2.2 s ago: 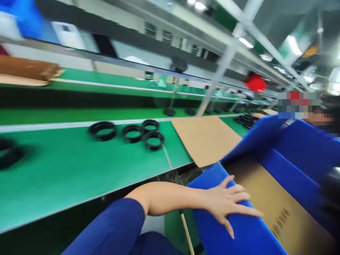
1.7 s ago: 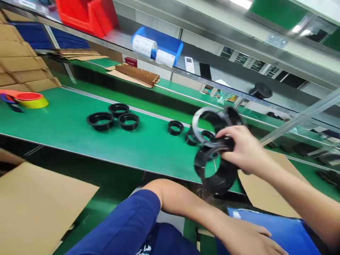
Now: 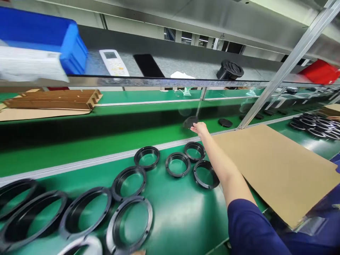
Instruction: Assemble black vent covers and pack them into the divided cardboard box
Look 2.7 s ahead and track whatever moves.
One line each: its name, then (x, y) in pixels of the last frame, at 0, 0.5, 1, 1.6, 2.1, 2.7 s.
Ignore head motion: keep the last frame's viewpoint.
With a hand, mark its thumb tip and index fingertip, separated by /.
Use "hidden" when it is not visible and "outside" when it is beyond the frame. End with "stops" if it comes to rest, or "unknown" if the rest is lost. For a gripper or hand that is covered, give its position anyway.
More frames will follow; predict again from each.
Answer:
round black vent cover: (191, 123) hidden hidden hidden hidden outside
right hand: (189, 121)/(194, 123) (149, 244)/(161, 221) unknown

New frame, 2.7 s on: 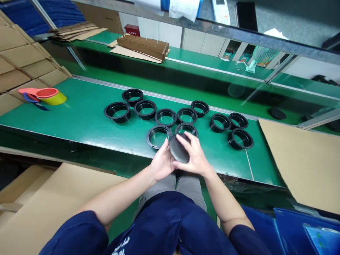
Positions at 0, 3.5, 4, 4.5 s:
right hand: (174, 158)/(178, 133) (190, 134)/(184, 133) (196, 139)/(193, 139) (210, 148)/(210, 142)

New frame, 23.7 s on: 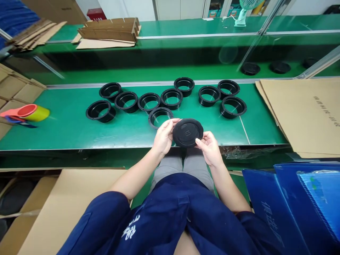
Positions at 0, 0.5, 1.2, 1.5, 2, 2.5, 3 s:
round black vent cover: (188, 133) (177, 134) (184, 131) (177, 134) (182, 132) (185, 129) (182, 129)
left hand: (174, 121)/(179, 121) (163, 125)/(182, 122) (164, 124)/(180, 123) (161, 123)/(177, 123) (168, 119)/(182, 120) (174, 120)/(186, 117) (172, 119)/(185, 121)
right hand: (196, 140)/(201, 138) (170, 140)/(182, 118) (160, 140)/(162, 121) (188, 113)/(191, 102) (203, 127)/(197, 121) (201, 120)/(192, 119) (190, 133)/(186, 121)

